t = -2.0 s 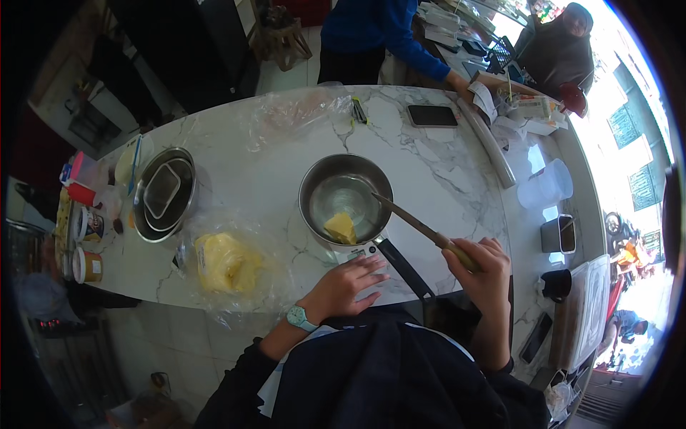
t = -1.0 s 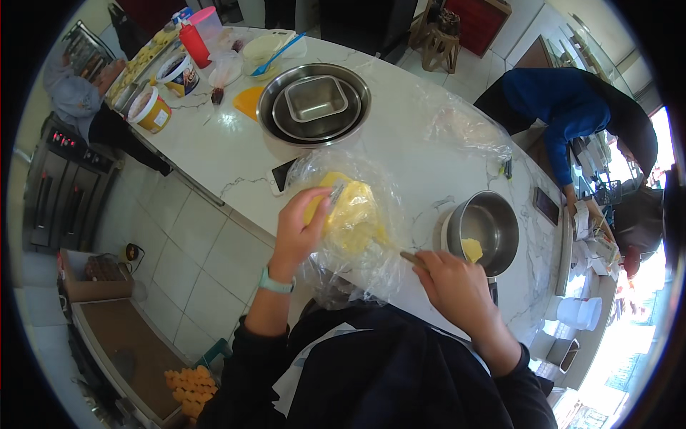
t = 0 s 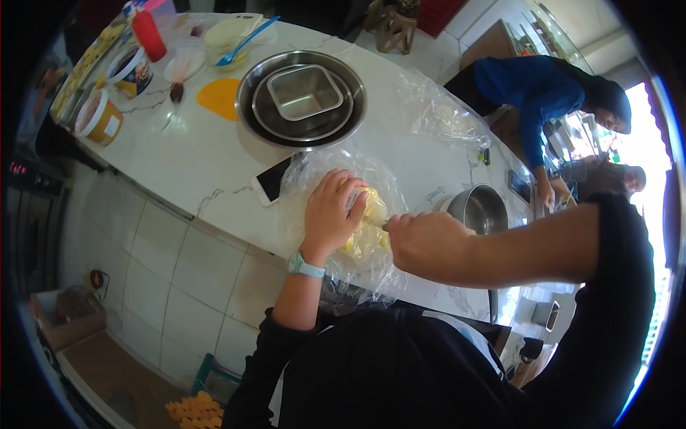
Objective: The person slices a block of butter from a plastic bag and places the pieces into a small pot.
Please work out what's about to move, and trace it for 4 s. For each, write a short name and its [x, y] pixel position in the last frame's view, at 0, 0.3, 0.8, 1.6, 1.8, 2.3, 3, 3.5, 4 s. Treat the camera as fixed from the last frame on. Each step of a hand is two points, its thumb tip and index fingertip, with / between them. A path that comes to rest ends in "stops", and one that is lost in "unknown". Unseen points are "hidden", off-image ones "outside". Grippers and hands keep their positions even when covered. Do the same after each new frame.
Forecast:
knife with olive handle: [384, 225] [382, 211] [388, 216] [405, 249] [390, 250] [407, 262] [408, 271] [414, 273] [401, 255]
left hand: [365, 194]/[362, 184] [362, 195]/[362, 183] [353, 194]/[355, 183] [351, 190]/[352, 178] unknown
right hand: [414, 246]/[410, 231] [408, 228]/[402, 219] [398, 224]/[399, 218] [423, 267]/[427, 270] [407, 274]/[410, 272] [422, 272]/[418, 276] [417, 281]/[425, 287] [426, 285]/[424, 286] [412, 271]/[421, 274]

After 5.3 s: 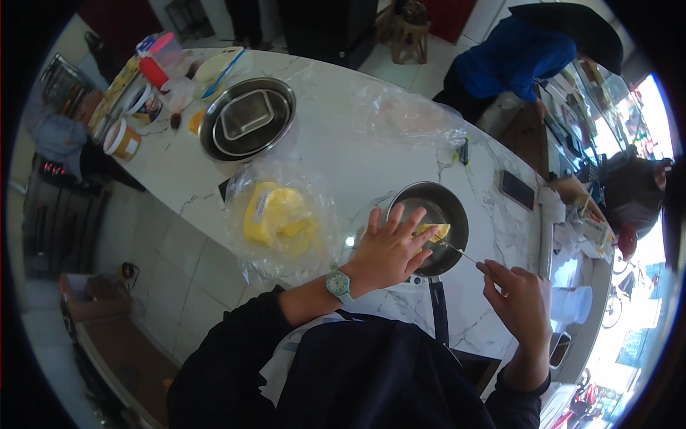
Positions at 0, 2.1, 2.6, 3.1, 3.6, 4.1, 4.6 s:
knife with olive handle: [472, 260] [320, 203] [316, 202] [281, 215] [291, 204] [312, 197] [327, 193]
butter block in clear plastic bag: [279, 217] [283, 222] [290, 227] [289, 227] [291, 223] stops
left hand: [425, 250]/[435, 226] [292, 199]/[286, 187] [298, 197]/[289, 185] [294, 193]/[288, 184] stops
right hand: [490, 276]/[490, 265] [323, 208]/[344, 197] [314, 210]/[332, 197] [324, 229]/[325, 227] [333, 213]/[334, 210] [328, 214]/[326, 212] [327, 197]/[343, 189]

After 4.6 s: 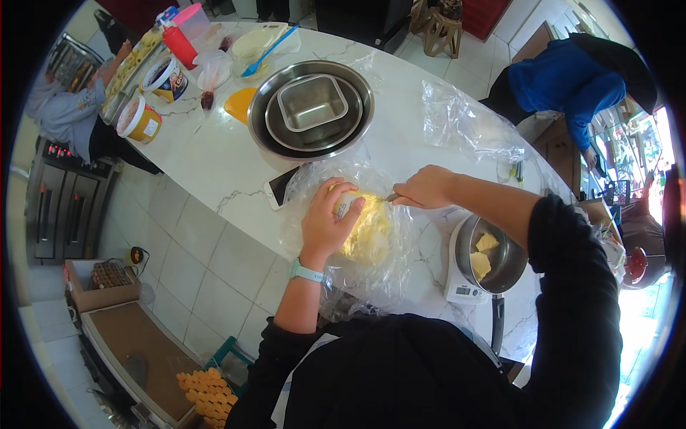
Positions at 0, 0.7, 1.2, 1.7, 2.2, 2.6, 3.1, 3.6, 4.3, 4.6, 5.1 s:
knife with olive handle: [391, 197] [373, 216] [405, 262] [401, 237] [377, 239] [362, 240] [359, 261] [392, 256] [420, 256] [434, 272] [432, 277]
butter block in clear plastic bag: [363, 227] [362, 225] [364, 217] [362, 219] [353, 216] [360, 220] [360, 220] [354, 218] [355, 217] stops
left hand: [363, 200]/[355, 188] [366, 192]/[357, 182] [351, 182]/[345, 176] [353, 181]/[345, 176] [366, 194]/[345, 180] [364, 197]/[347, 182] [360, 201]/[346, 181] [353, 209]/[350, 184] [355, 209]/[351, 182] [365, 220]/[356, 195] [380, 240]/[381, 214]
right hand: [395, 203]/[406, 194] [404, 222]/[404, 220] [426, 255]/[433, 260] [415, 231]/[424, 238] [385, 250]/[386, 246] [369, 263]/[378, 254] [355, 268]/[369, 269] [399, 257]/[394, 267] [422, 265]/[425, 260] [437, 284]/[442, 281] [436, 285]/[441, 292]

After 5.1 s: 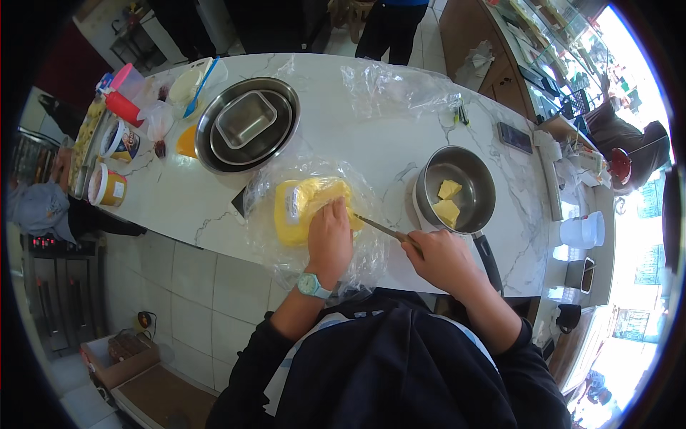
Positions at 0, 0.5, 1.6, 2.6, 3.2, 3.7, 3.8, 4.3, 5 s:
knife with olive handle: [399, 236] [434, 208] [437, 267] stops
long butter chunk: [353, 220] [347, 225] [464, 201] [457, 205] stops
small butter piece: hidden hidden hidden hidden hidden hidden [384, 214] [477, 202] [477, 202]
left hand: [346, 222]/[338, 197] [340, 233]/[343, 215] [458, 206]/[464, 191] [323, 214]/[323, 207] [319, 214]/[318, 209] [330, 216]/[335, 210] [377, 219]/[382, 209] [439, 130]/[426, 122] [408, 125]/[414, 139]
right hand: [408, 244]/[419, 249] [430, 242]/[446, 233] [426, 264]/[423, 251] [430, 260]/[427, 248] [415, 260]/[409, 247] [414, 257]/[408, 245] [415, 257]/[409, 245] [415, 256]/[409, 244] [433, 261]/[425, 251]

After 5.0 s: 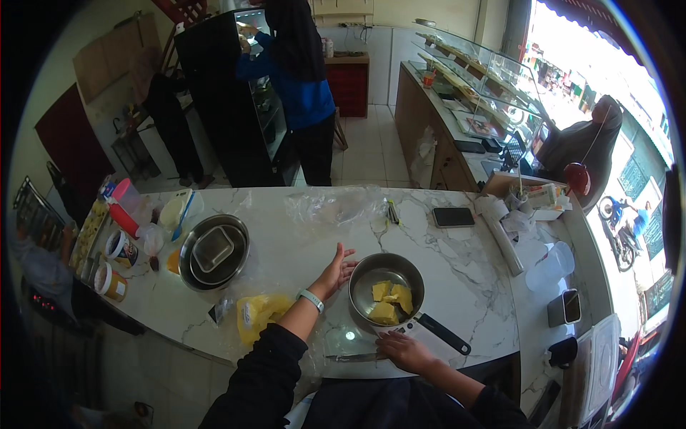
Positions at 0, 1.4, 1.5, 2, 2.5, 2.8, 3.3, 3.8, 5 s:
knife with olive handle: [368, 357] [368, 357] [368, 357] [384, 354] [300, 330] [282, 312] [270, 324] [302, 331] [408, 341]
left hand: [340, 241]/[356, 249] [344, 264]/[361, 265] [345, 267]/[358, 268] [251, 289]/[247, 285] [278, 294]/[274, 294] [283, 291]/[279, 291] [279, 291]/[275, 291] [288, 321]/[290, 311] [282, 315]/[285, 313]
right hand: [389, 351]/[379, 344] [435, 326]/[431, 322] [438, 327]/[434, 323] [404, 363]/[398, 355] [336, 339]/[341, 332] [328, 323]/[329, 315] [333, 329]/[337, 328] [352, 341]/[353, 336] [421, 354]/[414, 337]

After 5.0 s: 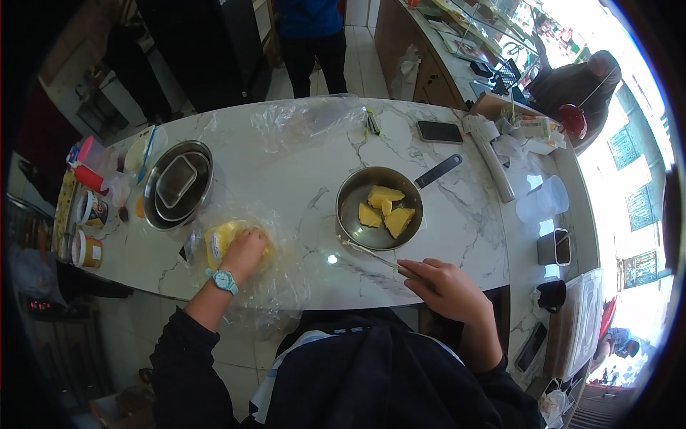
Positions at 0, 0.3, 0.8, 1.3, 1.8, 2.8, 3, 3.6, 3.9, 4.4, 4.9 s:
knife with olive handle: [399, 268] [417, 265] [461, 231] [290, 255] [288, 257] [261, 246] [269, 252] [260, 249] stops
butter block in clear plastic bag: [230, 243] [230, 243] [230, 243] [236, 247] [241, 245] [239, 250] [239, 250] [239, 247] [239, 249] [242, 248] [245, 244]
butter slice: [265, 249] [265, 251] [374, 216] stops
left hand: [256, 243]/[259, 240] [256, 248]/[264, 243] [360, 205]/[366, 178] [244, 247]/[221, 235] [250, 242]/[236, 237] [216, 229]/[224, 226] [220, 228]/[226, 225] [227, 227]/[228, 224] [231, 229]/[229, 224] stops
right hand: [410, 282]/[402, 261] [427, 281]/[421, 259] [466, 250]/[467, 230] [303, 267]/[303, 253] [301, 263]/[309, 257] [270, 256]/[271, 249] [279, 260]/[283, 256] [270, 260]/[274, 251] [265, 260]/[274, 251] [273, 258]/[276, 246] [266, 266]/[264, 245]

